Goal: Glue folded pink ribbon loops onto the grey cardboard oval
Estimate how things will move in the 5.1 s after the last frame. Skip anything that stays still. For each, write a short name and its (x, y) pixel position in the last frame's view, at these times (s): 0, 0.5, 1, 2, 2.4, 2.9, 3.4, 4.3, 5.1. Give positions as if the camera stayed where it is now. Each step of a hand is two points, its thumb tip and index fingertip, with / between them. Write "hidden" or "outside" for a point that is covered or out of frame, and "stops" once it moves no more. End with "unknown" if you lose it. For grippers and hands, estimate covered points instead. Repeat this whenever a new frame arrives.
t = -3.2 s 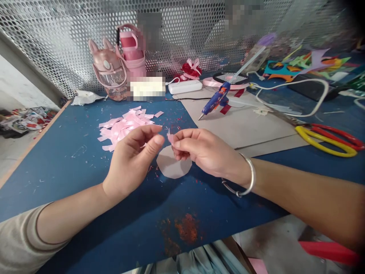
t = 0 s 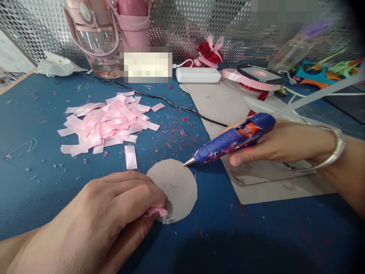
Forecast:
folded pink ribbon loop: (158, 212) (158, 211) (158, 211) (181, 155) (178, 140) (185, 150) (200, 168) (181, 158) (184, 162)
blue hot glue gun: hidden (235, 140) (234, 139) (234, 99) stops
left hand: (153, 209)/(172, 207) (154, 207)/(169, 203) (155, 208)/(168, 204) (183, 157)/(180, 163) (189, 146)/(177, 152) (201, 158)/(195, 162) (207, 175)/(206, 181) (181, 160)/(176, 168) (183, 161)/(183, 165)

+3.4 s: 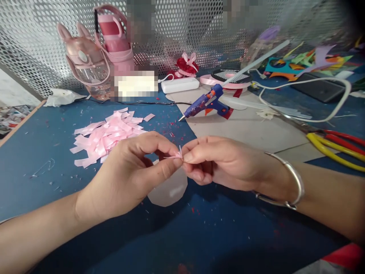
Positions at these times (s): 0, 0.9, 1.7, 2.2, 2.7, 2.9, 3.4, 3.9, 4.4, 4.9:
grey cardboard oval: (168, 183) (168, 183) (168, 183) (168, 183) (168, 183) (176, 179) (176, 170) (173, 189) (161, 191) (160, 188)
folded pink ribbon loop: (177, 156) (170, 156) (173, 158) (173, 158) (173, 158) (173, 152) (179, 147) (173, 157) (155, 160) (156, 158)
left hand: (182, 160)/(183, 164) (172, 157)/(169, 164) (173, 158)/(175, 161) (171, 157)/(173, 161) (171, 158)/(173, 162) (158, 158)/(165, 138) (174, 166)/(164, 144) (175, 175)/(166, 167) (165, 174)/(151, 169) (164, 172)/(154, 167)
right hand: (183, 163)/(195, 173) (196, 171)/(205, 176) (194, 173)/(203, 175) unknown

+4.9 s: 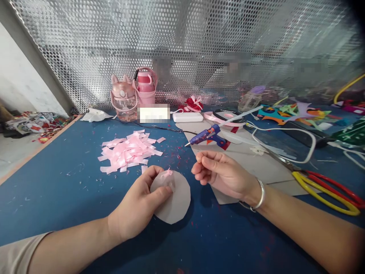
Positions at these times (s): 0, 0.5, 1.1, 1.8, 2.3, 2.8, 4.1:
grey cardboard oval: (171, 196) (175, 200) (171, 209) (171, 209) (176, 212) (181, 208) (173, 198)
folded pink ribbon loop: (168, 174) (168, 175) (168, 179) (168, 185) (172, 187) (180, 181) (186, 184)
left hand: (174, 184)/(165, 181) (179, 187)/(173, 172) (178, 179)/(173, 175) (123, 140)/(118, 152) (125, 141)/(129, 142) (172, 171)/(169, 173) (173, 199)/(178, 181)
right hand: (199, 159)/(201, 164) (199, 171)/(198, 171) (189, 184)/(172, 176) (185, 186)/(177, 169) (183, 209)/(183, 191) (185, 194)/(184, 177) (186, 182)/(185, 188)

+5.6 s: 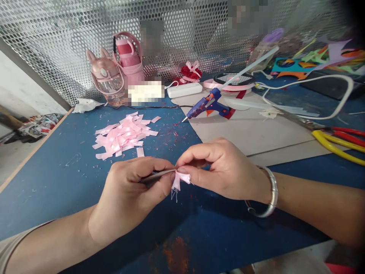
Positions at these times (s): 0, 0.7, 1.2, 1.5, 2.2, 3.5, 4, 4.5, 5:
grey cardboard oval: (157, 176) (166, 167) (167, 174) (167, 177) (167, 169) (173, 180) stops
folded pink ribbon loop: (180, 179) (156, 143) (154, 158) (156, 161) (163, 142) (174, 155) stops
pink ribbon strip: (140, 152) hidden hidden hidden hidden (147, 154) (155, 151) (155, 152) (162, 149)
left hand: (171, 176)/(175, 177) (158, 144)/(160, 142) (162, 154)/(158, 156) (162, 156)/(161, 162) (170, 158)/(158, 140) (149, 151)/(146, 149) (152, 152)/(154, 152) (152, 145)/(152, 145) (162, 144)/(165, 139)
right hand: (178, 170)/(178, 176) (179, 158)/(185, 168) (179, 168)/(201, 180) (179, 173)/(203, 178) (173, 165)/(184, 165) (204, 117)/(211, 124) (204, 115)/(210, 114) (207, 112)/(209, 116) (208, 119)/(202, 123)

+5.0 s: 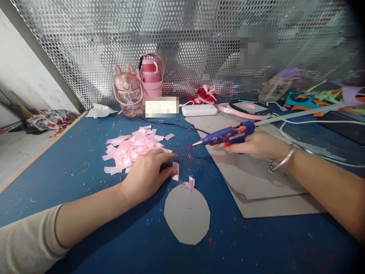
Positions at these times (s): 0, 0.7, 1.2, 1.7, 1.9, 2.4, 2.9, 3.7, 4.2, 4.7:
blue hot glue gun: (228, 134) (213, 154) (209, 156) (209, 156) (210, 157) (218, 144) (236, 133) stops
left hand: (176, 166)/(178, 160) (163, 177)/(176, 181) (163, 176)/(175, 182) (162, 175)/(172, 180) (162, 175)/(171, 182) (166, 178)/(175, 180) (168, 160)/(169, 164) (171, 161)/(172, 163) (167, 159)/(168, 166) (169, 161)/(169, 164)
right hand: (226, 146)/(219, 148) (206, 167)/(209, 168) (204, 169)/(208, 171) (202, 169)/(209, 169) (204, 171)/(202, 160) (216, 154)/(211, 146) (238, 140)/(232, 131) unknown

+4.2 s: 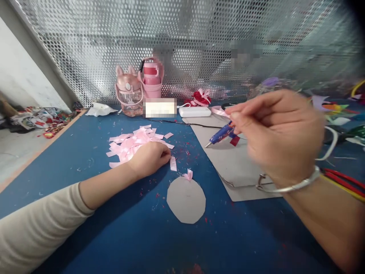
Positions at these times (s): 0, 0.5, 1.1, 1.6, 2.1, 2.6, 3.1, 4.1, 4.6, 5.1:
pink ribbon strip: (173, 164) (173, 164) (171, 163) (201, 172) (211, 178) (196, 207) (190, 198) (193, 197) (193, 192) (193, 197)
left hand: (167, 155)/(168, 161) (169, 157)/(169, 160) (173, 156)/(167, 158) (190, 156)/(187, 165) (172, 145)/(184, 149) (186, 182)/(185, 206) (190, 187)/(193, 211) (191, 197)/(198, 195) (190, 197)/(180, 182) (187, 197)/(175, 182)
right hand: (233, 114)/(240, 118) (218, 142)/(209, 150) (204, 153)/(199, 157) (208, 167)/(207, 171) (214, 182)/(209, 186) (200, 204)/(198, 212) (196, 197)/(197, 204) (194, 192)/(196, 200) (189, 192)/(196, 197) (187, 199)/(195, 202)

